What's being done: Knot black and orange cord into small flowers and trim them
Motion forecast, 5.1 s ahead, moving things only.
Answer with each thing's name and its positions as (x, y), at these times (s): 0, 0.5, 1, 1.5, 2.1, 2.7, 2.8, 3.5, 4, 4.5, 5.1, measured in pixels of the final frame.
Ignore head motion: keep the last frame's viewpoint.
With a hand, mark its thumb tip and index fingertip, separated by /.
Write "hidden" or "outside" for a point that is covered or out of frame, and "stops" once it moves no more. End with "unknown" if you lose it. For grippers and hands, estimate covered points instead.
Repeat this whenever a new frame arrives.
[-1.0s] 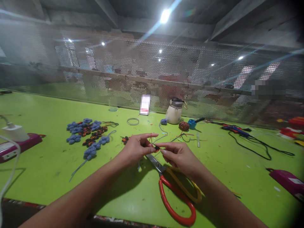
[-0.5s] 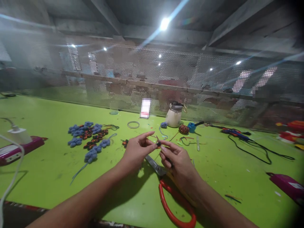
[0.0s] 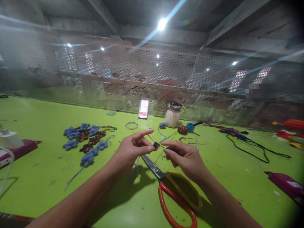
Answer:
dark-handled crochet hook: (170, 151) (174, 151) (174, 150) (171, 151) (172, 153) (168, 160) (168, 160) (171, 160) (171, 161) (169, 160) (168, 160)
left hand: (155, 148)/(153, 131) (155, 148)/(153, 131) (155, 148)/(154, 132) (155, 148)/(155, 136) (156, 149)/(156, 138) (156, 149)/(156, 136) (157, 149)/(156, 135) (154, 144)/(157, 138) (157, 151)/(156, 136) (154, 155)/(162, 142) (157, 148)/(155, 137)
right hand: (165, 151)/(160, 145) (170, 151)/(163, 148) (168, 153)/(163, 148) (165, 152)/(160, 149) (164, 153)/(160, 150) (161, 150)/(156, 140) (161, 150)/(156, 140) (163, 150)/(157, 142) (162, 151)/(156, 143) (161, 154)/(155, 148) (162, 149)/(158, 139)

